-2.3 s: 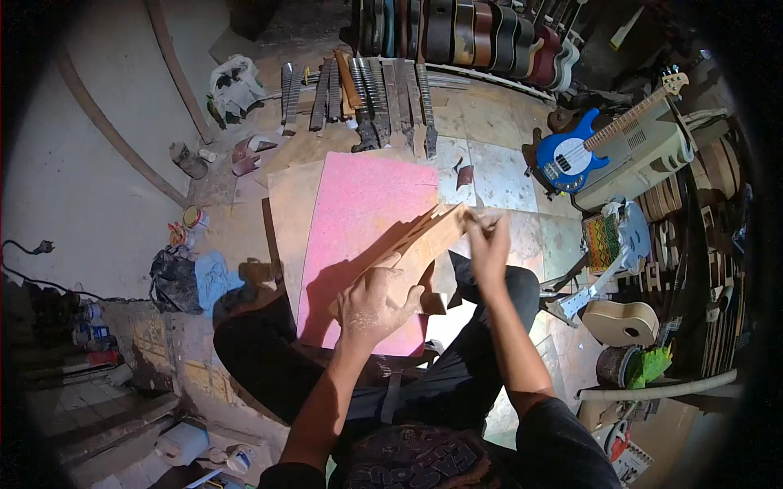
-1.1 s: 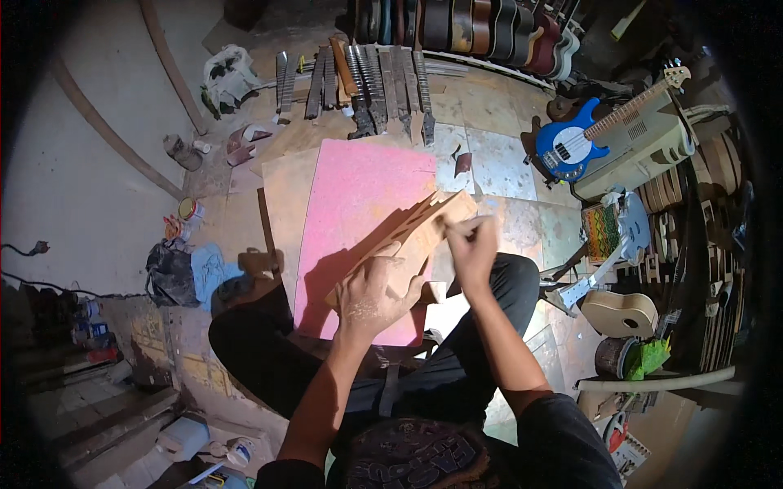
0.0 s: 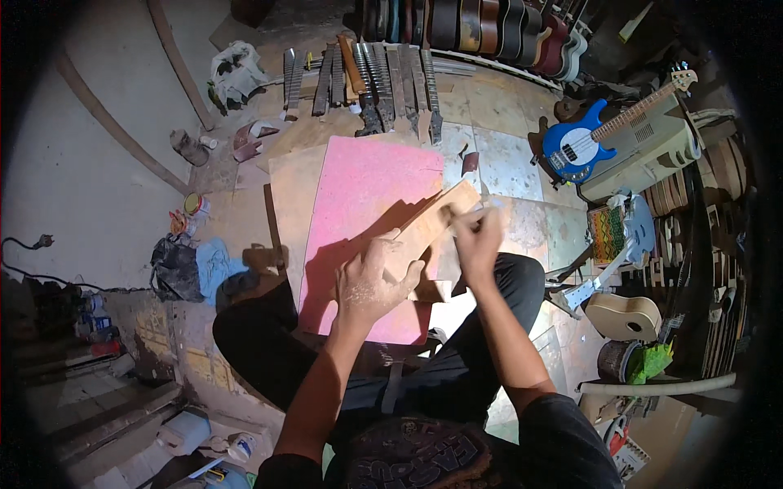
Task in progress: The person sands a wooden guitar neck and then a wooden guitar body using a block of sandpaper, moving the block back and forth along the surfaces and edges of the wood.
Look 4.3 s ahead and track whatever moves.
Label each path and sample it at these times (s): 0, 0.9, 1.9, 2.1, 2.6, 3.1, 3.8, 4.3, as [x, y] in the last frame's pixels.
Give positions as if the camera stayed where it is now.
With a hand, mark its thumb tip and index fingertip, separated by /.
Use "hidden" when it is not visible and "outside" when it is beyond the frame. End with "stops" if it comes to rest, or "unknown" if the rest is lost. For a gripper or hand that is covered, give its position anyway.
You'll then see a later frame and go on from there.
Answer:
unfinished wooden guitar body: [407, 244] [409, 245] [413, 247] [414, 246] [417, 246] [404, 241] [386, 239] [383, 244]
sandpaper block: [459, 215] [470, 193] [463, 195] [477, 189] [465, 194] [496, 199] [412, 243] [404, 234]
left hand: [415, 263]/[391, 236] [416, 260]/[394, 235] [423, 265]/[398, 241] [425, 265]/[401, 237] [425, 266]/[402, 237] [401, 265]/[375, 235] [389, 263]/[365, 236] [393, 264]/[366, 240]
right hand: [456, 216]/[469, 224] [471, 200]/[483, 205] [453, 201]/[471, 206] [468, 189]/[487, 203] [464, 198]/[481, 204] [496, 202]/[507, 208] [417, 271]/[405, 232] [418, 259]/[398, 222]

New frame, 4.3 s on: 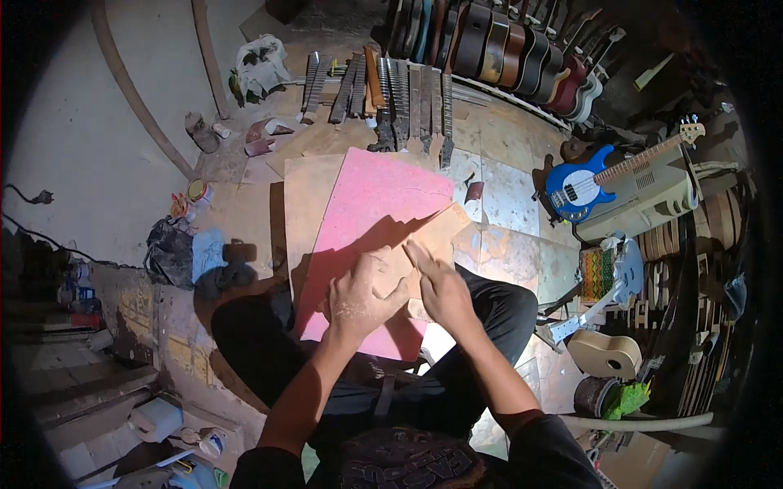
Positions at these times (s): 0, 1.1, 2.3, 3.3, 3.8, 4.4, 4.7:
sandpaper block: [416, 253] [415, 267] [419, 270] [420, 263] stops

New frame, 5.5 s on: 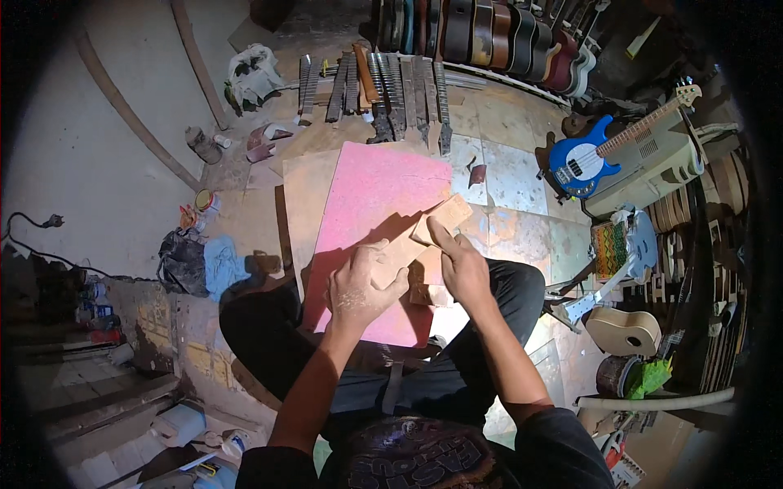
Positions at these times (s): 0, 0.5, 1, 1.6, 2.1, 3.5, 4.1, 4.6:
sandpaper block: [429, 232] [430, 236] [425, 235] [421, 240] [459, 212] [417, 230] [414, 234] [418, 256]
right hand: [448, 253]/[434, 223] [447, 254]/[432, 223] [433, 265]/[421, 234] [428, 264]/[413, 235] [455, 242]/[447, 213] [433, 268]/[411, 228] [430, 263]/[410, 230] [428, 281]/[412, 248]

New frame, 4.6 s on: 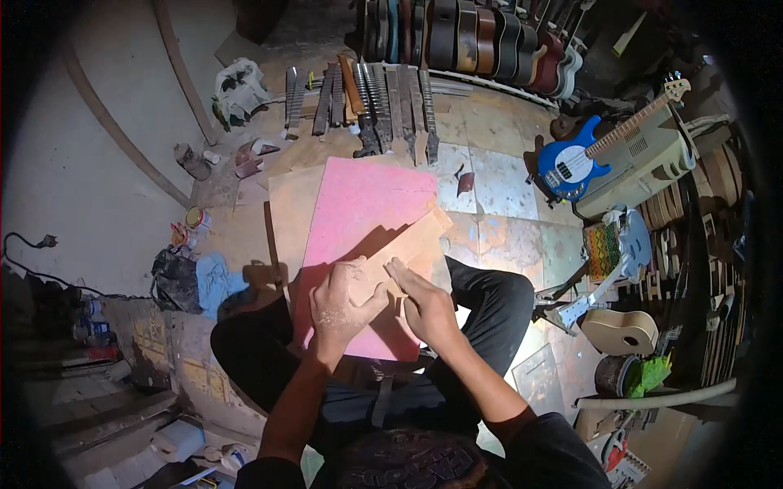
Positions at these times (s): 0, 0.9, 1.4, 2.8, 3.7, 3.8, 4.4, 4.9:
unfinished wooden guitar body: [385, 263] [385, 268] [389, 271] [388, 270] [377, 239] stops
sandpaper block: [398, 271] [406, 279] [419, 270] [404, 284] [401, 307] [401, 307] [402, 298] [400, 293]
left hand: [381, 285]/[359, 261] [390, 297]/[368, 271] [392, 298]/[371, 270] [388, 295]/[367, 268] [356, 257]/[357, 220] [355, 256]/[357, 220] [360, 260]/[358, 221] [361, 260]/[362, 224]
right hand: [409, 295]/[390, 264] [428, 291]/[405, 263] [435, 287]/[410, 243] [413, 298]/[394, 249] [410, 311]/[398, 297] [410, 310]/[398, 297] [414, 309]/[400, 294] [414, 306]/[399, 288]

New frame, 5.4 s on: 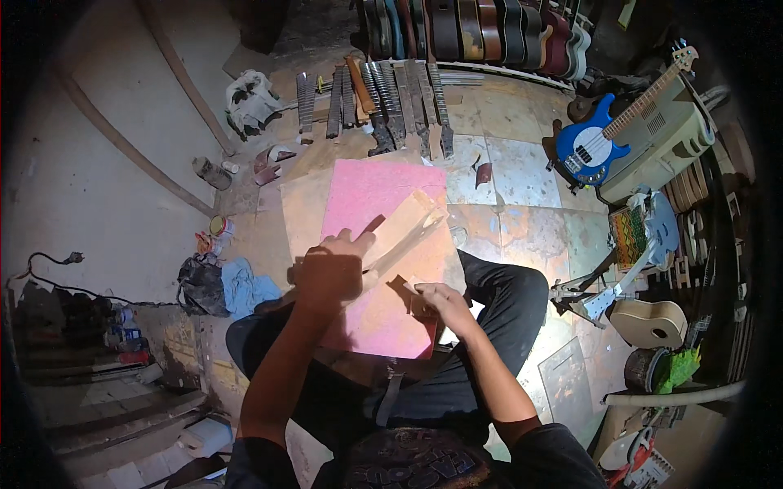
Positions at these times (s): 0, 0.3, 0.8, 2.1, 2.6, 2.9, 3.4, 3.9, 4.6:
unfinished wooden guitar body: [382, 248] [387, 257] [383, 262] [386, 269] [388, 255] stops
sandpaper block: [412, 290] [443, 275] [410, 261] [401, 243] [460, 278] [460, 283] [451, 285] [451, 292] [451, 298]
left hand: [369, 270]/[370, 236] [379, 282]/[369, 253] [384, 287]/[373, 267] [383, 293]/[381, 272] [378, 277]/[372, 249] [379, 278]/[380, 242] [378, 274]/[377, 238] [376, 271]/[376, 236] [378, 238]/[360, 220]
right hand: [426, 296]/[419, 285] [447, 275]/[447, 258] [409, 266]/[420, 259] [399, 247]/[413, 248] [462, 284]/[465, 278] [460, 294]/[459, 284] [440, 301]/[443, 279] [440, 305]/[443, 289] [441, 308]/[442, 293]

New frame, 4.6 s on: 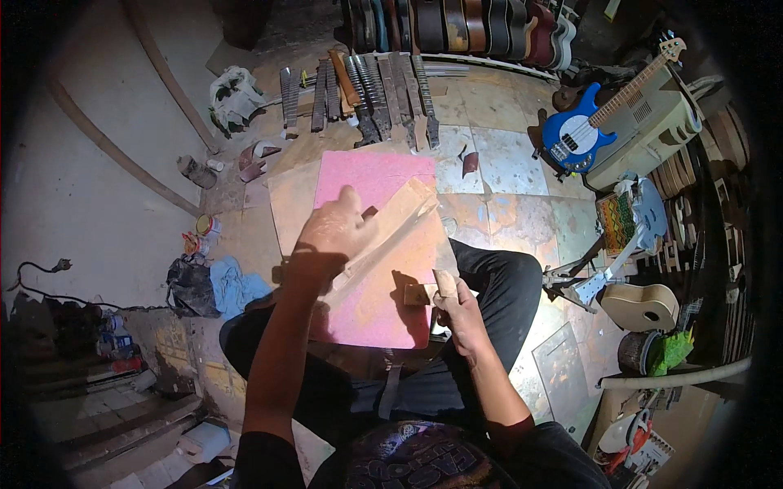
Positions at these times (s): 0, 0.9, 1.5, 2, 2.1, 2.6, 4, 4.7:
unfinished wooden guitar body: [379, 241] [384, 245] [383, 253] [386, 254] [383, 253] [372, 236] [382, 259] [381, 271]
sandpaper block: [444, 285] [430, 272] [399, 261] [427, 225] [401, 249] [361, 248] [425, 221] [422, 271]
left hand: [368, 227]/[349, 210] [388, 272]/[367, 239] [382, 291]/[369, 263] [381, 292]/[370, 261] [378, 289]/[368, 258] [332, 246]/[340, 232] [375, 278]/[370, 270] [409, 315]/[404, 311]
right hand: [434, 296]/[434, 281] [425, 286]/[424, 260] [416, 272]/[394, 243] [426, 255]/[408, 225] [421, 257]/[404, 226] [376, 267]/[371, 226] [426, 253]/[411, 223] [452, 281]/[441, 250]

